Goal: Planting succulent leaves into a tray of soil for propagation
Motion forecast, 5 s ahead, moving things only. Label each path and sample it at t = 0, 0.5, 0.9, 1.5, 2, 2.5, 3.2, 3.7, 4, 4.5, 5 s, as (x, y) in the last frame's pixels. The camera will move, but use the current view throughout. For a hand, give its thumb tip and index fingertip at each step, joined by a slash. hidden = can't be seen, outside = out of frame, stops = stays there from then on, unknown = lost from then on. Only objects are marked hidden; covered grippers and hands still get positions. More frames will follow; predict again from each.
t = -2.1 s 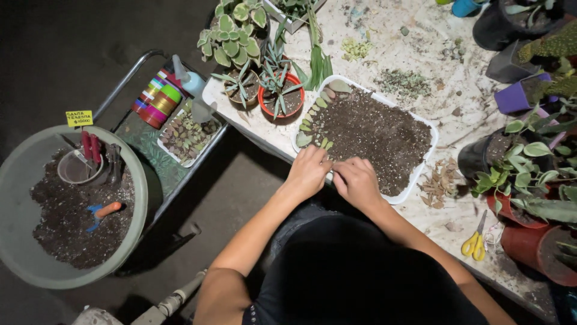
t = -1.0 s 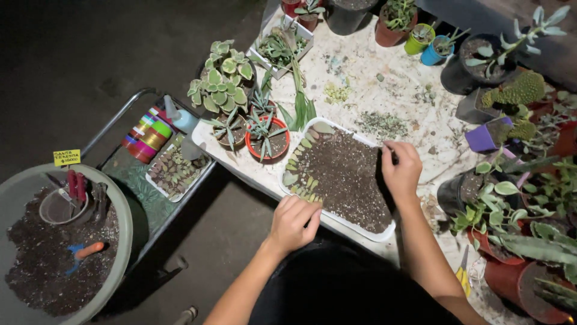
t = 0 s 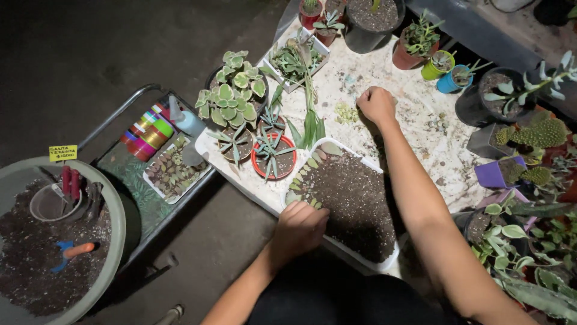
slender yellow-green succulent leaf: hidden hidden (347, 177) (318, 185) (308, 192) (309, 189) (308, 189) (316, 172) (318, 170) (315, 172) (313, 192)
left hand: (327, 218)/(327, 215) (332, 190)/(330, 186) (346, 181)/(346, 174) (316, 192)/(317, 185) (306, 199)/(306, 192) (307, 196)/(308, 190) (306, 196)/(306, 189) (317, 176)/(316, 173) (319, 173)/(318, 169) (316, 176)/(314, 173) (313, 199)/(311, 194)
right hand: (362, 98)/(364, 103) (368, 133)/(369, 125) (349, 171)/(349, 167) (366, 119)/(365, 118) (344, 109)/(344, 104) (352, 113)/(353, 102) (344, 108)/(347, 107) (342, 111)/(342, 108) (342, 113)/(342, 109) (361, 89)/(355, 80) (390, 129)/(391, 123)

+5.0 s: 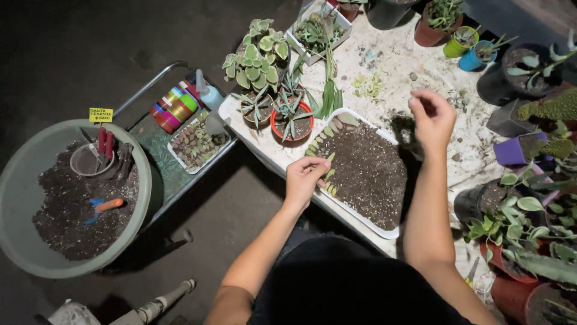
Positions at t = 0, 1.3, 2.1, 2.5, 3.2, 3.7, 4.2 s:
slender yellow-green succulent leaf: (330, 158) (343, 198) hidden hidden hidden hidden hidden
left hand: (329, 164)/(328, 160) (338, 199)/(336, 200) (338, 201)/(340, 197) (341, 205)/(338, 201) (336, 193)/(342, 192) (328, 183)/(331, 186) (324, 182)/(332, 181)
right hand: (411, 100)/(412, 92) (346, 205)/(346, 205) (343, 205)/(342, 202) (342, 206)/(341, 204) (397, 95)/(398, 91) (380, 81)/(379, 78) (393, 67)/(395, 63)

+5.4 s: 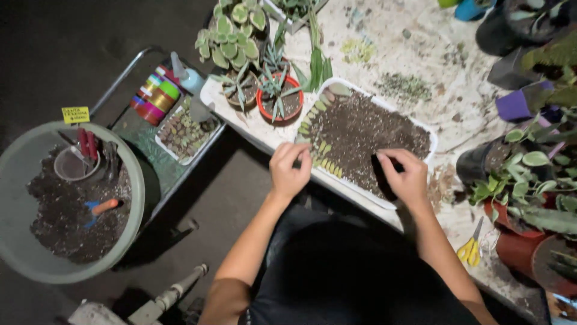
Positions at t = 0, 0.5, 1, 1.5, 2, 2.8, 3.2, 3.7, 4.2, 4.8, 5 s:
left hand: (306, 150)/(310, 147) (312, 155)/(317, 152) (310, 151)/(315, 147) (313, 147)/(318, 145) (328, 154)/(336, 150) (326, 147)/(336, 144) (325, 126)/(333, 121) (352, 57)/(353, 59) (356, 43)/(348, 44) (355, 41)/(349, 42) (349, 43)/(348, 44)
right hand: (379, 156)/(379, 154) (350, 186)/(348, 180) (347, 183)/(345, 178) (346, 180)/(345, 177) (394, 136)/(392, 135) (363, 47)/(361, 44) (365, 42)/(366, 41) (364, 42)/(361, 40) (366, 37)/(362, 36) (371, 24)/(369, 25) (373, 23)/(367, 18)

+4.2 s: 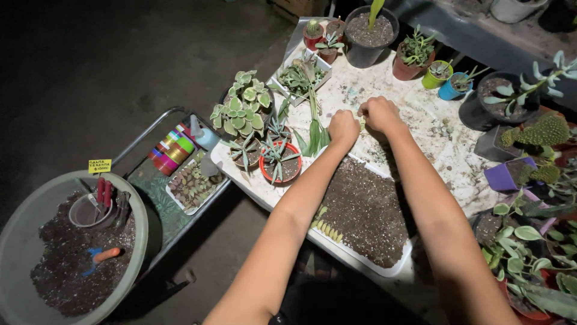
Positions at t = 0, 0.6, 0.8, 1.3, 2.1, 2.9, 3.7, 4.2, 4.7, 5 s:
left hand: (356, 121)/(349, 121) (354, 120)/(349, 120) (349, 121)/(348, 121) (358, 121)/(351, 120) (348, 128)/(349, 124) (298, 211)/(299, 203) (302, 225)/(305, 218) (316, 225)/(319, 219) (311, 223)/(312, 211) (301, 226)/(302, 215)
right hand: (364, 116)/(361, 115) (369, 107)/(367, 107) (370, 106)/(365, 102) (367, 104)/(365, 102) (378, 121)/(381, 114) (335, 233)/(332, 223) (331, 232)/(333, 214) (324, 234)/(322, 220) (333, 229)/(329, 225) (334, 236)/(334, 232)

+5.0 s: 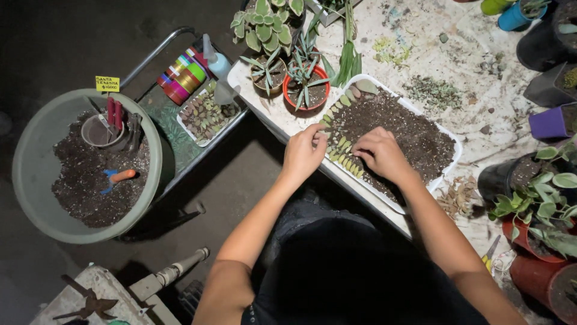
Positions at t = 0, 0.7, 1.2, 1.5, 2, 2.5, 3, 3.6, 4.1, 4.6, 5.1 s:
small pale green succulent leaf: hidden hidden hidden hidden hidden hidden hidden hidden (386, 122) (386, 137) (384, 136)
small pale yellowish succulent leaf: hidden hidden hidden hidden hidden hidden hidden (371, 121) (351, 119) (317, 130) (324, 130)
left hand: (325, 139)/(326, 129) (327, 140)/(328, 130) (336, 141)/(338, 131) (354, 143)/(358, 137) (350, 141)/(354, 134) (349, 138)/(352, 131) (359, 89)/(371, 83) (364, 103)/(383, 106) (351, 114)/(363, 108) (320, 129)/(326, 121) (319, 121)/(334, 123)
right hand: (355, 156)/(355, 152) (355, 154)/(354, 152) (414, 80)/(413, 77) (421, 43)/(421, 42) (419, 30)/(419, 34) (409, 30)/(412, 25) (364, 97)/(364, 96) (376, 130)/(378, 112) (389, 124)/(386, 115) (386, 139)/(385, 130) (386, 137)/(386, 127)

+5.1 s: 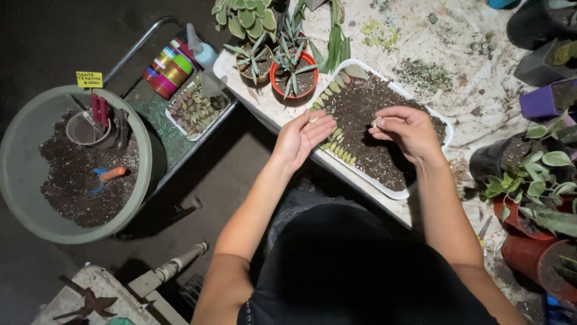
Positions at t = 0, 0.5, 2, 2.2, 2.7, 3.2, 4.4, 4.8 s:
small pale green succulent leaf: (375, 123) (347, 139) hidden hidden (342, 137) (342, 137) hidden hidden
small pale yellowish succulent leaf: (314, 119) (313, 118) (336, 120) (342, 121) (348, 141) stops
left hand: (309, 110)/(324, 112) (308, 108)/(324, 110) (326, 104)/(345, 112) (335, 105)/(350, 109) (302, 100)/(316, 101) (302, 105)/(316, 107) (341, 135)/(343, 129) (331, 130)/(333, 124)
right hand: (378, 124)/(377, 114) (349, 142)/(345, 137) (348, 121)/(351, 120) (346, 119)/(349, 116) (355, 142)/(355, 140) (352, 145)/(355, 144) (367, 28)/(367, 26) (365, 36)/(364, 32)

